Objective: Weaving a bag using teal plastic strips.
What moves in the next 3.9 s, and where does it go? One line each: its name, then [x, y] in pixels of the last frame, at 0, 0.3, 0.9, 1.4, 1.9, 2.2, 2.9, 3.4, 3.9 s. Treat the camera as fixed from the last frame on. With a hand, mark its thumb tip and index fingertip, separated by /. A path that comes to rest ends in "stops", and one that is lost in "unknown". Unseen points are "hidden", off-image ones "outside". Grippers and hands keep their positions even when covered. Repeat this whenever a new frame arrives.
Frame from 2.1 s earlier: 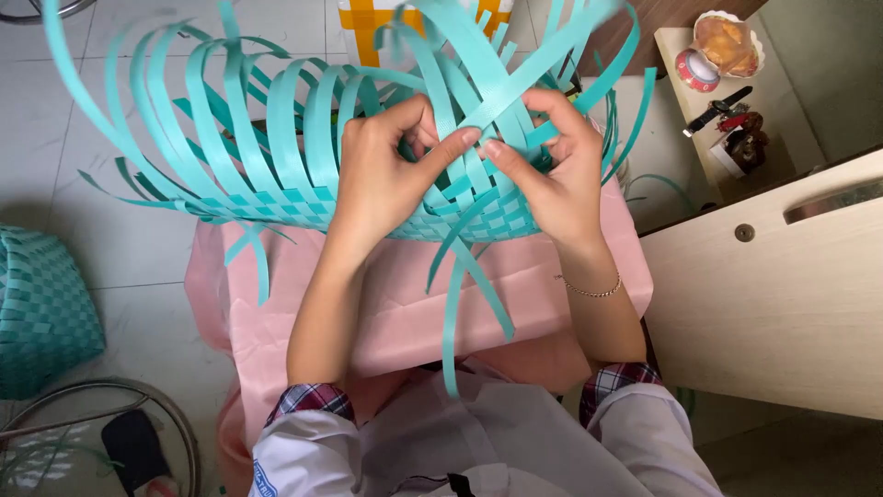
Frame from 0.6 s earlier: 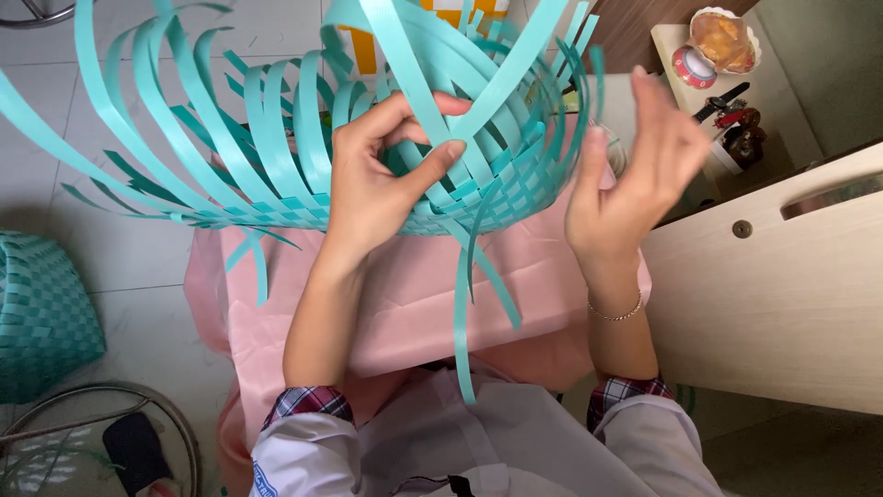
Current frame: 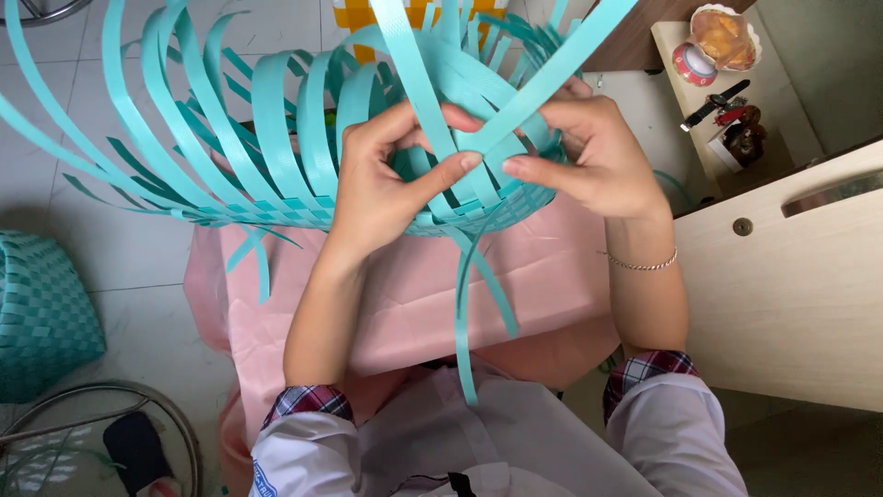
partly woven teal plastic-strip bag: [379, 159] [380, 159] [385, 167] [402, 175] [402, 168] [413, 163] [416, 168] [406, 167] [407, 169]
left hand: [480, 154]/[470, 132] [456, 137]/[438, 109] [442, 144]/[404, 177] [437, 125]/[439, 124] [438, 107]/[431, 97] [463, 112]/[453, 105] [466, 118]/[443, 113] [454, 106]/[452, 110] [428, 94]/[415, 125]
right hand: [506, 160]/[527, 158] [533, 180]/[537, 191] [511, 199]/[567, 180] [455, 141]/[487, 139] [473, 95]/[476, 81] [480, 109]/[490, 101] [491, 103]/[498, 97] [523, 127]/[528, 112] [515, 142]/[533, 136]

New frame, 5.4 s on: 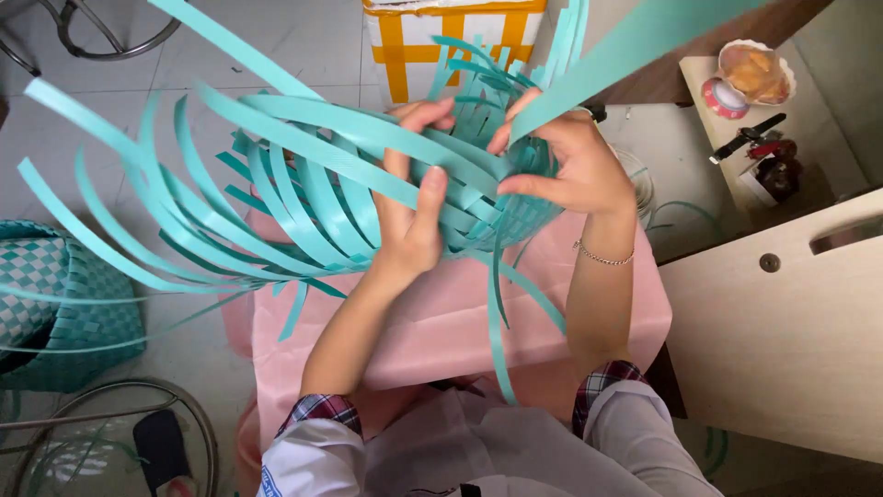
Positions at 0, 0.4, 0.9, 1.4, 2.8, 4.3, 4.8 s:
partly woven teal plastic-strip bag: [400, 186] [412, 175] [408, 167] [412, 160] [414, 175] [441, 176] [436, 184]
left hand: [435, 167]/[446, 107] [411, 159]/[405, 132] [447, 159]/[427, 152] [452, 156]/[448, 166] [495, 180]/[481, 202] [501, 210]/[511, 220] [512, 210]/[522, 204]
right hand: [494, 187]/[492, 153] [520, 142]/[529, 112] [543, 134]/[553, 102] [575, 122]/[583, 87] [551, 149]/[578, 108] [616, 128]/[607, 109] [551, 220]/[579, 151]

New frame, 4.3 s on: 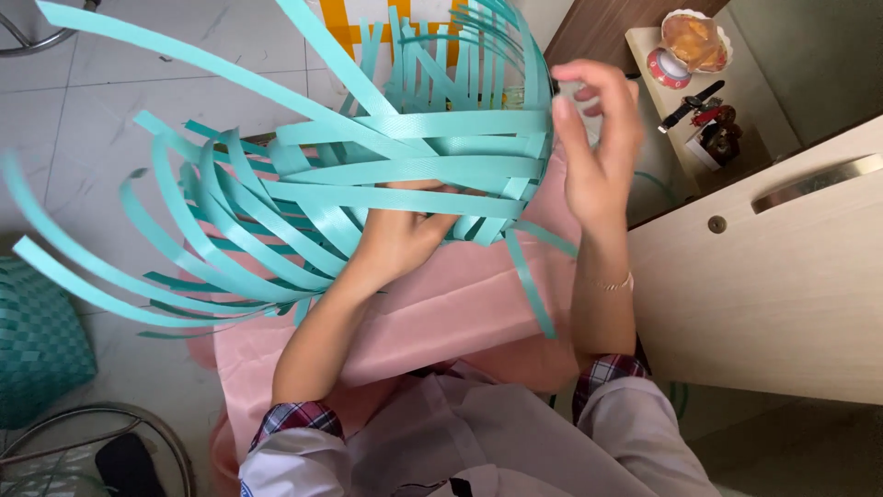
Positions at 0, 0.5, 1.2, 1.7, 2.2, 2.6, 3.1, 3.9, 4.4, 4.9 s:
partly woven teal plastic-strip bag: [393, 166] [388, 175] [386, 173] [382, 163] [345, 142] [338, 155] [350, 151] [350, 158] stops
left hand: [459, 197]/[470, 207] [470, 197]/[479, 190] [446, 200]/[475, 192] [424, 184]/[447, 181] [421, 170]/[440, 167] [423, 179]/[447, 147] [436, 161]/[428, 130] [446, 162]/[434, 183] [451, 167]/[454, 176] [451, 169]/[421, 200]
right hand: [567, 106]/[557, 85] [509, 206]/[532, 131] [505, 177]/[543, 83] [488, 185]/[544, 70] [470, 181]/[486, 72] [433, 199]/[449, 94] [466, 147]/[510, 54] [470, 170]/[478, 87] [491, 145]/[495, 131] [537, 108]/[535, 94]

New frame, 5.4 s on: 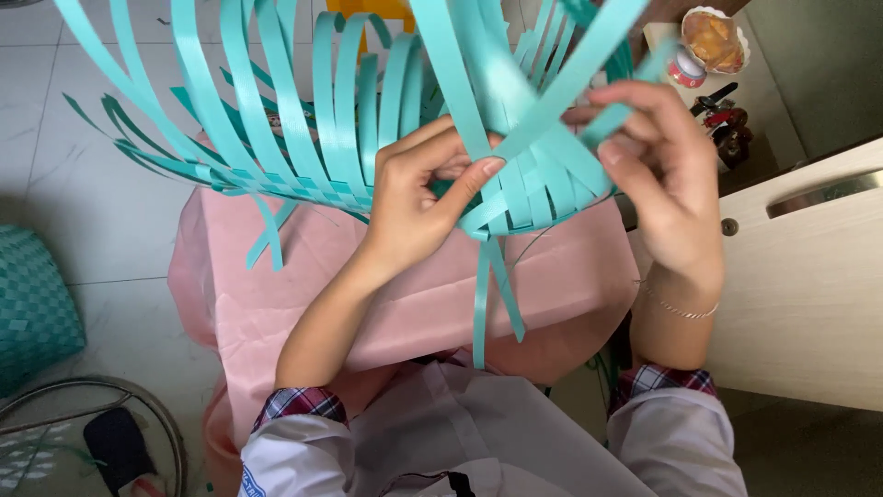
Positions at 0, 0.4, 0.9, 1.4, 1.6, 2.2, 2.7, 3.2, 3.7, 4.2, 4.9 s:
partly woven teal plastic-strip bag: [393, 141] [394, 139] [392, 147] [390, 157] [393, 157] [391, 161] [390, 170] [391, 177] stops
left hand: [495, 156]/[465, 182] [505, 166]/[502, 168] [499, 161]/[438, 58] [500, 181]/[508, 156] [504, 185]/[506, 163] [502, 171]/[501, 161] [471, 171]/[491, 156] [462, 165]/[445, 186] [463, 156]/[475, 142] [488, 158]/[468, 190] [484, 154]/[475, 156]
right hand: [604, 142]/[594, 115] [548, 156]/[594, 169] [555, 162]/[612, 162] [562, 178]/[612, 151] [571, 173]/[616, 155] [572, 185]/[603, 165] [562, 214]/[603, 199] [546, 209]/[565, 211] [545, 148]/[562, 143] [525, 139]/[555, 107] [536, 155]/[561, 122]

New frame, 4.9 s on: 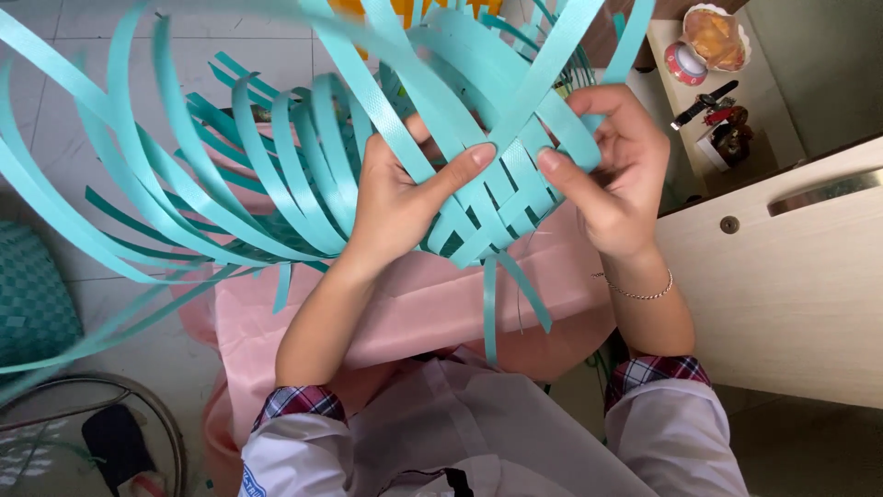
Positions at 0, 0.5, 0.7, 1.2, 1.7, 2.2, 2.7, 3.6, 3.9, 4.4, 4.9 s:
partly woven teal plastic-strip bag: [400, 173] [400, 177] [398, 180] [401, 183] [403, 183] [405, 185] [407, 192] [400, 165] [386, 177] [384, 186] [366, 189]
left hand: [489, 149]/[479, 151] [479, 149]/[457, 166] [479, 153]/[459, 165] [486, 159]/[457, 173] [490, 167]/[474, 157] [494, 159]/[496, 146] [508, 189]/[513, 155] [319, 195]/[258, 135] [374, 313]/[382, 280] [406, 275]/[330, 238] [346, 336]/[330, 321]
right hand: [541, 151]/[567, 117] [548, 166]/[574, 143] [539, 179]/[563, 157] [535, 162]/[546, 136] [558, 142]/[587, 113] [568, 152]/[553, 137] [553, 108]/[554, 108] [573, 47]/[568, 46] [547, 83]/[553, 60] [533, 98]/[556, 65] [478, 122]/[484, 75]

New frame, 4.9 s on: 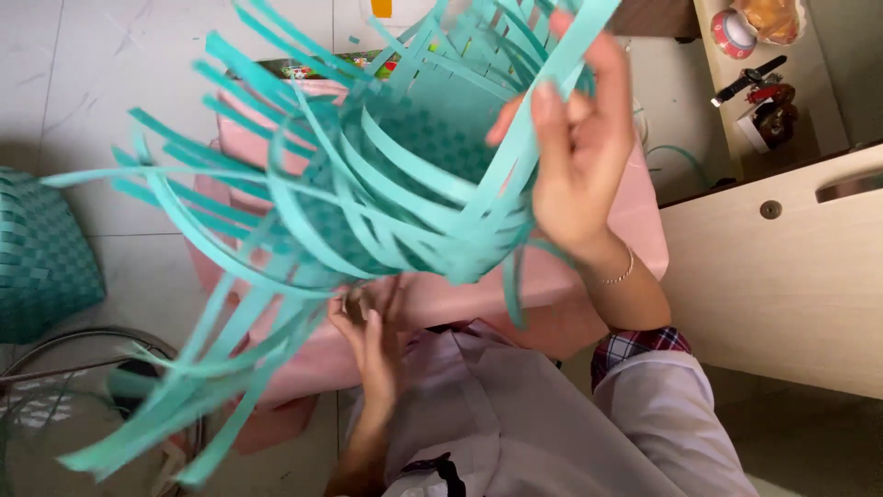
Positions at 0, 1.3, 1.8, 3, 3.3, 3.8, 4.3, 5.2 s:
partly woven teal plastic-strip bag: [414, 159] [423, 100] [454, 104] [464, 113] [459, 119] [455, 121] [452, 122] [436, 123]
left hand: [372, 311]/[356, 295] [402, 203]/[394, 179] [441, 196]/[445, 172] [475, 216]/[440, 182] [470, 218]/[489, 190] [471, 220]/[495, 194] [487, 198]/[465, 192] [476, 185]/[464, 185]
right hand: [547, 88]/[558, 32] [484, 49]/[501, 5] [507, 99]/[514, 58] [530, 120]/[556, 72] [482, 178]/[492, 139] [530, 182]/[533, 185] [506, 166]/[518, 144] [488, 196]/[491, 143]

